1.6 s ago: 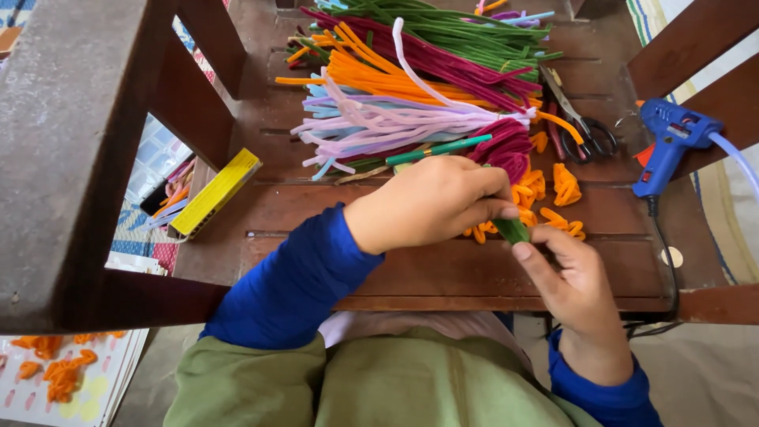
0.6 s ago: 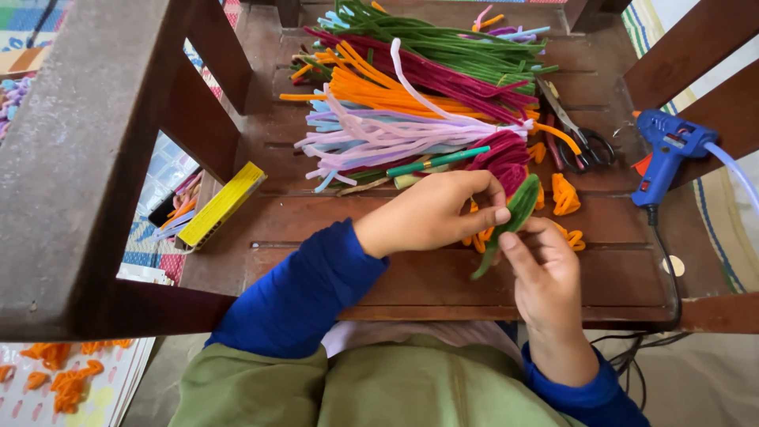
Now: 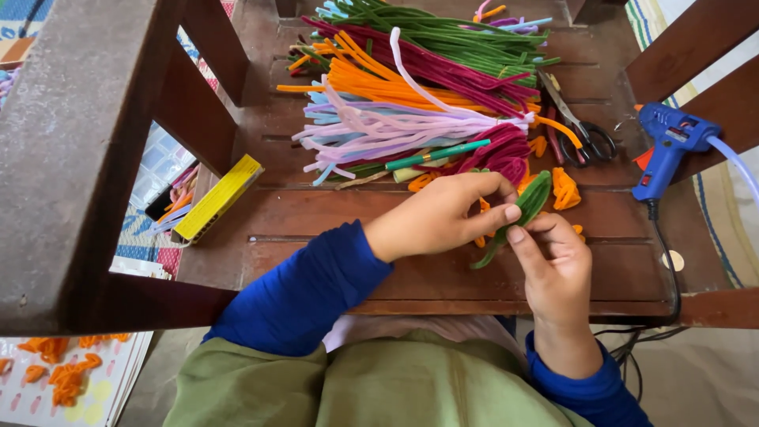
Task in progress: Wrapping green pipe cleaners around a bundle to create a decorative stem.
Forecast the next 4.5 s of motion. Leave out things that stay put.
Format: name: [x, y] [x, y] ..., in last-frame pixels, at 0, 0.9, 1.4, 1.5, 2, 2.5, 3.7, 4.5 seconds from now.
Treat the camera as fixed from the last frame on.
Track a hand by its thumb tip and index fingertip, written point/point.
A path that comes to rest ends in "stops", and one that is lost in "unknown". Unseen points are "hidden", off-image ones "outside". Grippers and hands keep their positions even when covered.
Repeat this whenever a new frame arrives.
green pipe cleaner leaf: [529, 202] [536, 213] [533, 214] [532, 215] [524, 219] [499, 225] [495, 235] [491, 251]
left hand: [516, 214]/[517, 204] [515, 211]/[516, 203] [514, 207]/[512, 201] [513, 209]/[510, 202] [498, 229]/[490, 218] [484, 234]/[485, 222] [489, 254]/[482, 244] [483, 241]/[481, 245]
right hand: [516, 230]/[517, 232] [531, 223]/[534, 208] [530, 219]/[533, 212] [528, 221]/[532, 212] [552, 215]/[547, 212] [496, 237]/[500, 232] [504, 247]/[503, 252] [504, 240]/[506, 248]

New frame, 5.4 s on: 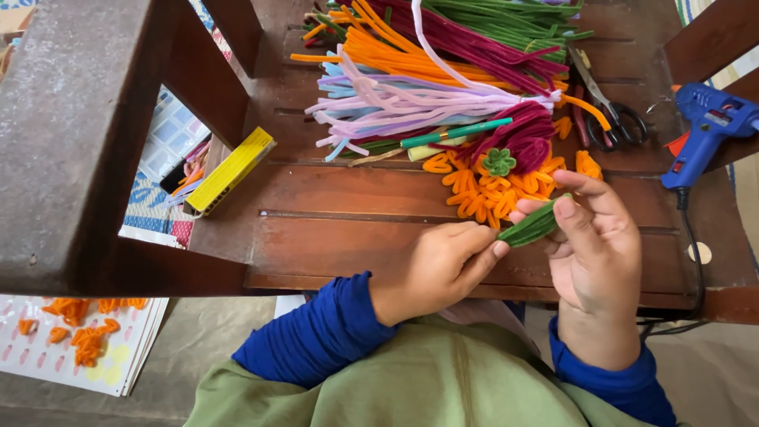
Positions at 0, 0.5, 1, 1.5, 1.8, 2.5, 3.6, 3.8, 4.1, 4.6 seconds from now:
green pipe cleaner leaf: [530, 225] [529, 228] [524, 212] [516, 208] [519, 214] [509, 220] [509, 230] [510, 224] [511, 206] [507, 204]
left hand: [503, 250]/[483, 261] [496, 249]/[480, 257] [497, 242]/[483, 249] [503, 241]/[498, 230] [503, 240]/[496, 235] [507, 233]/[500, 236] [503, 210]/[515, 207] [507, 204]/[518, 194] [502, 213]/[495, 216] [494, 207]/[490, 209]
right hand: [565, 202]/[560, 179] [564, 200]/[562, 156] [544, 214]/[541, 205] [520, 230]/[512, 224] [519, 233]/[514, 235] [519, 240]/[521, 247] [515, 237]/[515, 238] [514, 237]/[511, 235] [516, 228]/[512, 229] [505, 234]/[503, 233]

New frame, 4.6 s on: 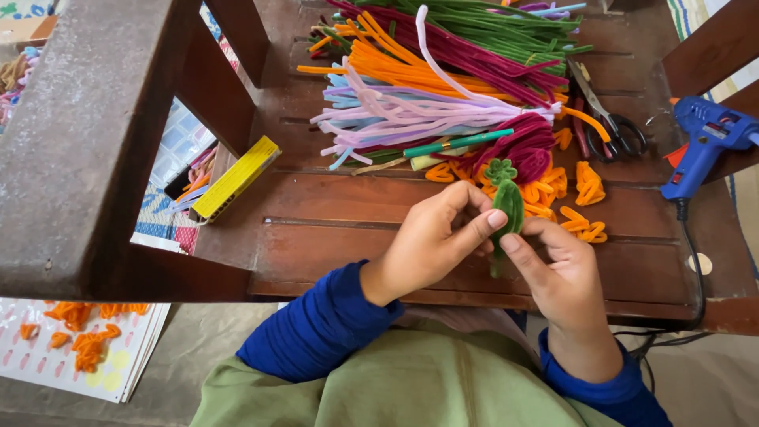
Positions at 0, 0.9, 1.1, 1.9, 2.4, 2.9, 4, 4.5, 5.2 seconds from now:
green pipe cleaner leaf: [509, 211] [538, 233] [514, 251] [505, 261] [499, 250] [497, 248] [524, 240] [524, 243] [513, 235]
left hand: [496, 214]/[492, 216] [496, 242]/[498, 228] [497, 235]/[491, 229] [489, 236]/[481, 233] [498, 260]/[488, 237] [488, 257]/[477, 244] [502, 247]/[498, 233] [504, 248]/[498, 240] [496, 237]/[493, 228]
right hand: [506, 241]/[504, 240] [559, 226]/[545, 220] [532, 256]/[530, 245] [521, 262]/[514, 256] [513, 256]/[501, 262] [515, 243]/[506, 249] [540, 237]/[531, 237] [522, 247]/[520, 250] [512, 242]/[508, 248]

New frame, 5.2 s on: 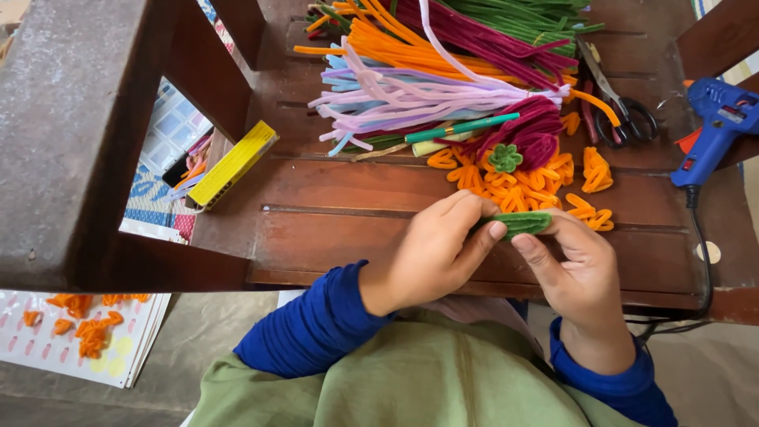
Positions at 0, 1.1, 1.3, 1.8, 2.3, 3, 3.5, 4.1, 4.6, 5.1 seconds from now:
green pipe cleaner leaf: [519, 223] [527, 226] [521, 234] [536, 222] [535, 227] [528, 220] [528, 214] [588, 153] [555, 118] [539, 123]
left hand: [502, 226]/[499, 216] [501, 236]/[498, 229] [497, 227]/[496, 233] [502, 247]/[497, 232] [498, 252]/[485, 254] [498, 247]/[489, 255] [490, 243]/[490, 248] [457, 219]/[495, 201] [444, 166]/[440, 152] [478, 112]/[507, 82]
right hand: [518, 231]/[514, 237] [549, 219]/[548, 216] [550, 221]/[543, 226] [573, 203]/[564, 179] [573, 195]/[554, 158] [559, 206]/[547, 178] [547, 206]/[560, 156] [625, 129]/[605, 120] [585, 105]/[583, 89] [582, 43]/[578, 39]

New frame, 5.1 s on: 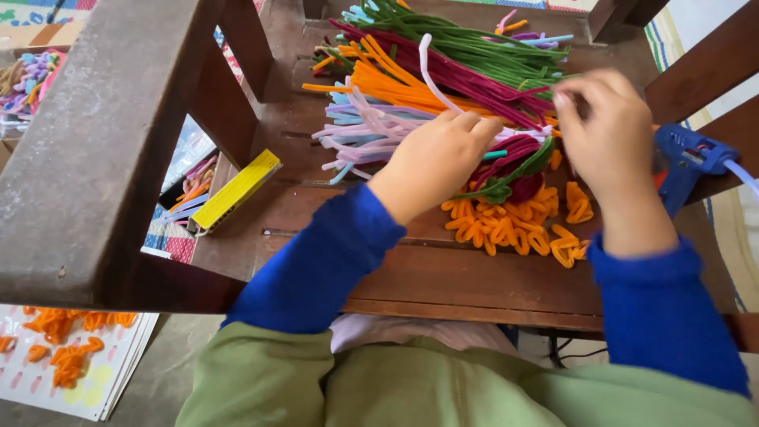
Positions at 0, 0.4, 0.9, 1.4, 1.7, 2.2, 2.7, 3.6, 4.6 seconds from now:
green pipe cleaner: hidden hidden hidden hidden hidden hidden [488, 105] [508, 78] [535, 76]
green pipe cleaner: hidden hidden hidden hidden hidden hidden [488, 104] [501, 80] [534, 74]
left hand: [472, 148]/[497, 123] [448, 134]/[471, 109] [447, 130]/[469, 114] [468, 115]/[473, 84] [468, 114]/[470, 72] [466, 97]/[457, 71] [444, 111]/[460, 106] [487, 94]/[484, 76] [428, 65]/[433, 46]
right hand: [562, 92]/[559, 89] [516, 97]/[507, 107] [497, 92]/[498, 81] [502, 90]/[501, 85] [491, 93]/[489, 88] [519, 94]/[516, 89] [517, 111]/[510, 102] [535, 73]/[517, 69] [594, 66]/[589, 86]

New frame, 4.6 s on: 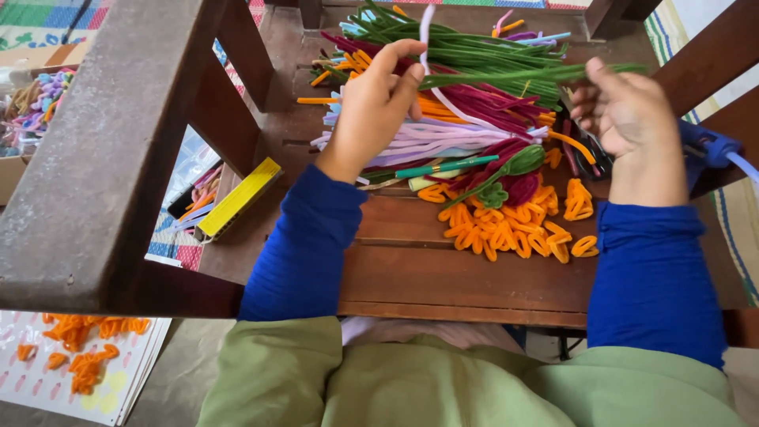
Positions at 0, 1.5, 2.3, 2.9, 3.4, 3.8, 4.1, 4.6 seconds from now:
green pipe cleaner: [528, 77] [508, 134] [475, 176] [452, 124] [449, 127] [449, 127] [445, 127] [443, 125]
green pipe cleaner: [528, 75] [530, 131] stops
left hand: [419, 71]/[424, 52] [472, 95]/[478, 88] [487, 103]/[496, 96] [381, 43]/[393, 52] [387, 44]/[399, 49] stops
right hand: [588, 64]/[585, 84] [508, 112]/[494, 118] [494, 125]/[482, 129] [493, 135]/[490, 152] [486, 146]/[496, 183] [483, 149]/[478, 145] [477, 160]/[473, 148] [472, 164]/[474, 151]

